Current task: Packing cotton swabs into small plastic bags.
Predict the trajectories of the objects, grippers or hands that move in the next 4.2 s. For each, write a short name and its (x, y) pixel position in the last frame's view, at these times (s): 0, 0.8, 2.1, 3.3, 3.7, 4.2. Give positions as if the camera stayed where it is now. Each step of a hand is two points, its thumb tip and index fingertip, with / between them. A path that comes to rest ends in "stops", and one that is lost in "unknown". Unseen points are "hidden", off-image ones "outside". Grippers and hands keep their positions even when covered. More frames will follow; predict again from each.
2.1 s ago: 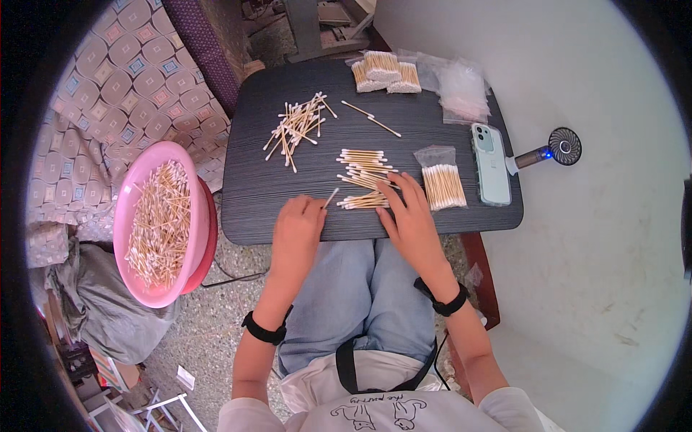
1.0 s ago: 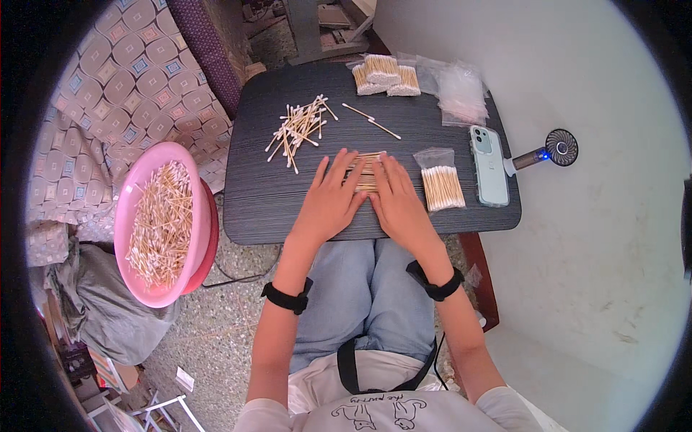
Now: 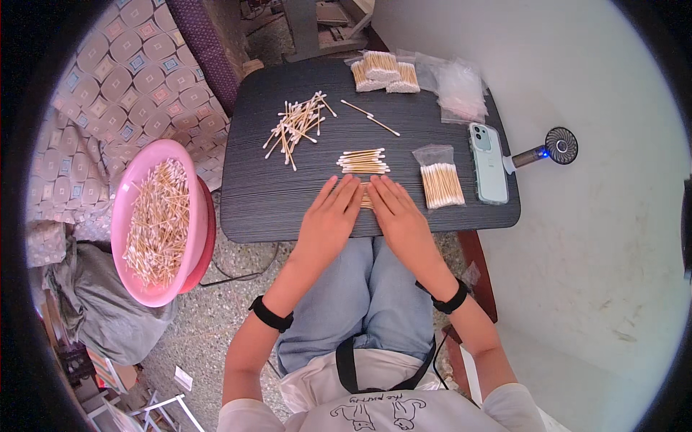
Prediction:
small bundle of cotton swabs: (365, 197) (370, 205) (394, 263) (393, 269) (392, 260) (385, 250)
left hand: (351, 209)/(361, 184) (358, 213)/(359, 199) (400, 272)/(402, 264) (411, 282)/(408, 246) (405, 276)/(392, 211) (373, 228)/(383, 233)
right hand: (377, 213)/(372, 184) (379, 211)/(378, 201) (382, 236)/(358, 205) (384, 259)/(375, 224) (380, 262)/(390, 249) (395, 245)/(401, 241)

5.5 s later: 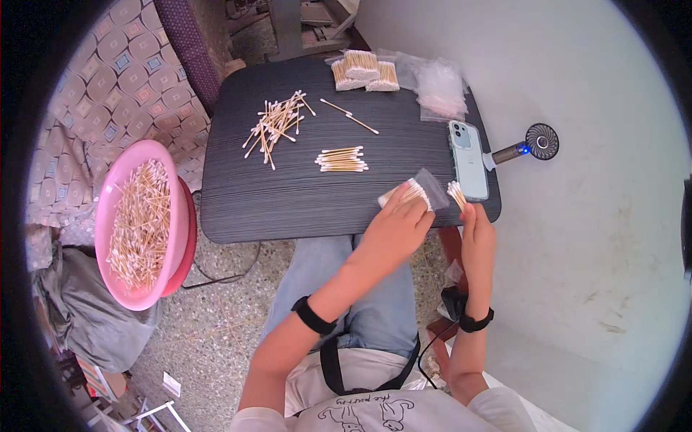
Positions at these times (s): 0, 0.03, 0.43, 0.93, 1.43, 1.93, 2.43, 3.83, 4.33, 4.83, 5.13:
clear zip bag of cotton swabs: (413, 194) (412, 196) (397, 195) (393, 196) (392, 197) (392, 199) (397, 201) (396, 201) (392, 199) (403, 200) (406, 194)
small bundle of cotton swabs: (460, 198) (458, 198) (444, 213) (430, 217) (429, 218) (421, 221) (412, 216) hidden hidden hidden hidden
left hand: (418, 232)/(429, 211) (413, 233)/(425, 214) (429, 226)/(426, 204) (419, 217)/(417, 205) (416, 225)/(413, 216) (416, 229)/(417, 217) (375, 221)/(393, 191) (379, 230)/(417, 200) (390, 232)/(415, 200) (402, 224)/(395, 175) (415, 214)/(405, 178)
right hand: (471, 205)/(465, 220) (470, 205)/(465, 219) (455, 215)/(453, 229) (440, 217)/(439, 235) (438, 219)/(439, 238) (425, 221)/(428, 233) (423, 217)/(424, 225) (421, 214)/(424, 215) (416, 229)/(424, 203) (424, 211)/(436, 182) (416, 198)/(426, 165)

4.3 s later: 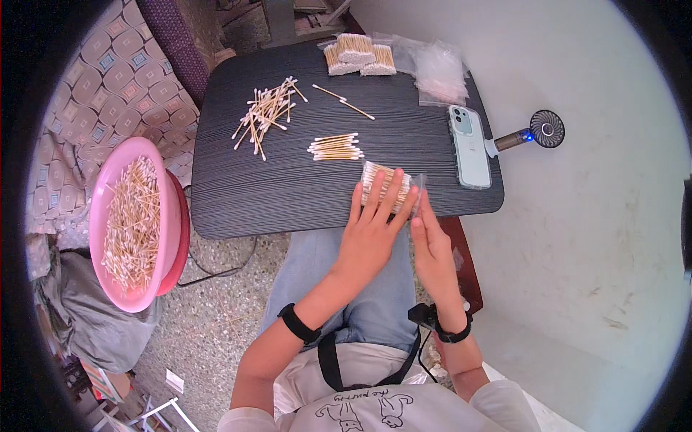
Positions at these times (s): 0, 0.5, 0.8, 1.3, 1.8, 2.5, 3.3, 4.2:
clear zip bag of cotton swabs: (389, 188) (401, 190) (404, 182) (400, 179) (395, 192) (403, 250) (400, 254) (401, 247)
left hand: (388, 223)/(414, 189) (401, 214)/(392, 163) (414, 204)/(403, 166) (412, 198)/(402, 159) (410, 208)/(400, 171) (407, 266)/(405, 238) (400, 261)/(402, 242) (406, 272)/(400, 231)
right hand: (415, 219)/(423, 192) (423, 200)/(436, 170) (415, 188)/(425, 152) (413, 178)/(404, 151) (409, 189)/(401, 163) (407, 252)/(399, 231) (405, 252)/(398, 234) (416, 245)/(410, 216)

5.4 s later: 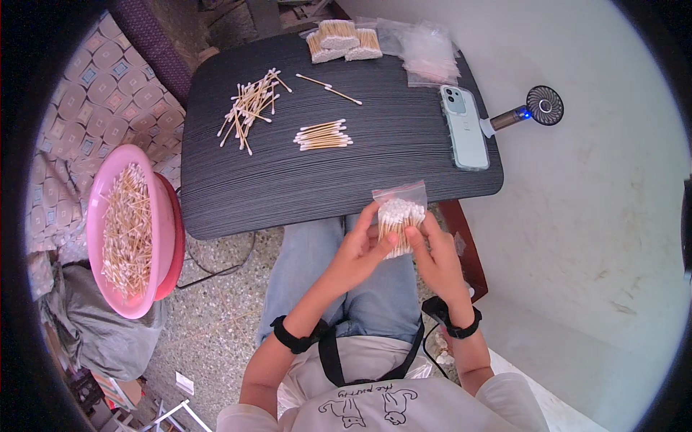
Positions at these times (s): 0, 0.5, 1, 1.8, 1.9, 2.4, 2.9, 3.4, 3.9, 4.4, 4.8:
clear zip bag of cotton swabs: (400, 221) (391, 225) (385, 223) (393, 232) (391, 235) (395, 236) (385, 242) (390, 252) (383, 260) (383, 258) (392, 264)
left hand: (396, 235)/(388, 199) (385, 227)/(382, 205) (387, 228)/(382, 205) (400, 240)/(400, 205) (402, 243)/(403, 208) (406, 251)/(397, 217) (397, 245)/(399, 222) (391, 247)/(396, 232) (387, 257)/(398, 240) (392, 263)/(401, 243) (396, 255)/(399, 241)
right hand: (405, 232)/(406, 211) (403, 235)/(402, 212) (398, 236)/(404, 212) (406, 229)/(407, 217) (403, 228)/(404, 219) (418, 215)/(420, 215) (402, 234)/(391, 210) (396, 247)/(393, 220) (390, 256)/(385, 223) (394, 252)/(393, 215) (405, 240)/(409, 239)

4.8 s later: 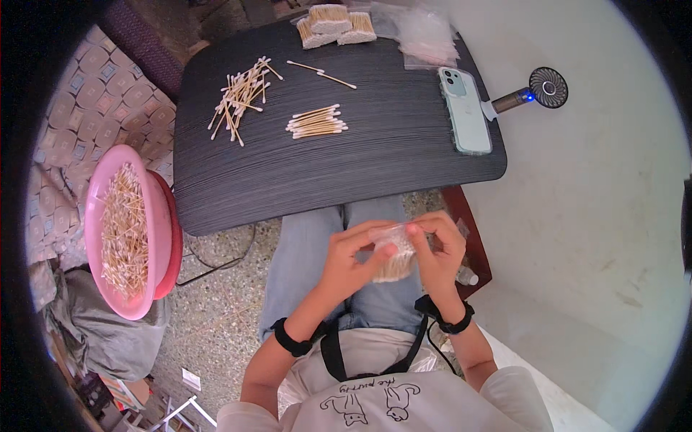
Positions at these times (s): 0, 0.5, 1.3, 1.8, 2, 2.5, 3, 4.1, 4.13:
clear zip bag of cotton swabs: (393, 254) (397, 265) (416, 228) (404, 238) (402, 235) (408, 240) (406, 250) (395, 247) (393, 246)
left hand: (396, 245)/(399, 230) (400, 251)/(400, 236) (392, 241)/(381, 200) (401, 242)/(401, 213) (397, 238)/(398, 214) (398, 243)/(410, 225) (399, 253)/(406, 229) (399, 241)/(395, 228) (397, 238)/(394, 227)
right hand: (405, 228)/(410, 227) (408, 229)/(411, 229) (426, 231)/(412, 201) (408, 243)/(406, 212) (408, 243)/(405, 209) (412, 243)/(406, 214) (405, 246)/(403, 224) (403, 232)/(407, 223) (401, 233)/(404, 221)

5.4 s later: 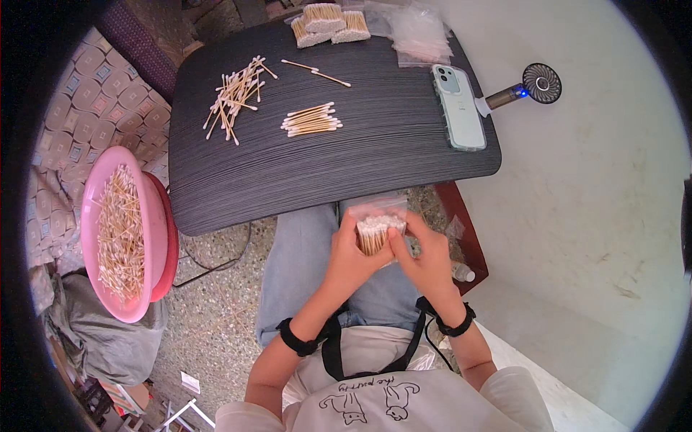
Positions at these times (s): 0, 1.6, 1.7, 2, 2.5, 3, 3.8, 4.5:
clear zip bag of cotton swabs: (379, 229) (368, 223) (367, 222) (376, 212) (383, 225) (392, 227) (391, 235) (385, 242)
left hand: (393, 242)/(377, 211) (379, 218)/(362, 190) (378, 217)/(359, 188) (387, 242)/(365, 196) (388, 251)/(384, 225) (393, 254)/(386, 227) (383, 234)/(383, 219) (372, 212)/(371, 208)
right hand: (389, 234)/(395, 210) (386, 255)/(390, 198) (385, 255)/(390, 198) (392, 248)/(396, 200) (396, 248)/(397, 215) (393, 246)/(394, 222) (387, 231)/(394, 229) (402, 218)/(394, 214)

